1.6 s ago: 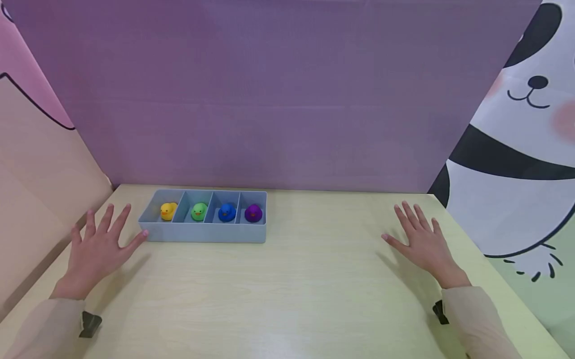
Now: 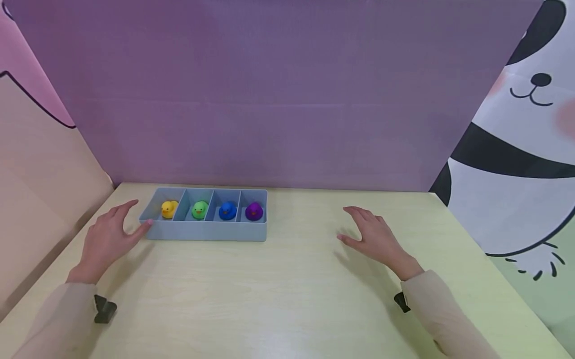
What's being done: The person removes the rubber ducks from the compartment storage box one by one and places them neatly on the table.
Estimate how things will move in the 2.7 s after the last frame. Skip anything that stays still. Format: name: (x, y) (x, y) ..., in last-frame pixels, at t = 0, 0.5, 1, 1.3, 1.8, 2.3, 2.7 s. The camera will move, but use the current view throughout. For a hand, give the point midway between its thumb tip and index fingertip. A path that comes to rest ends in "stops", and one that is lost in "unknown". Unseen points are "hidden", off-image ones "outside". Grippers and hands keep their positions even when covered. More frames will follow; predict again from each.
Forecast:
left hand: (161, 211) (159, 206) (162, 202) (165, 202) (168, 204) stops
right hand: (350, 221) (331, 219) (307, 218) (297, 216) (284, 211) (276, 211) (274, 211)

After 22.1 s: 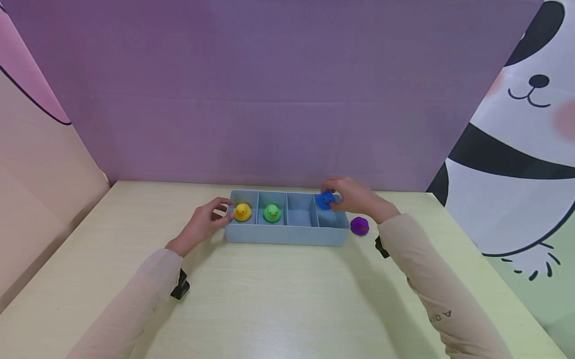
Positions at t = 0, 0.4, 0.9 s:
blue rubber duck: (325, 200) (342, 200) (362, 202)
right hand: (335, 201) (350, 200) (371, 202)

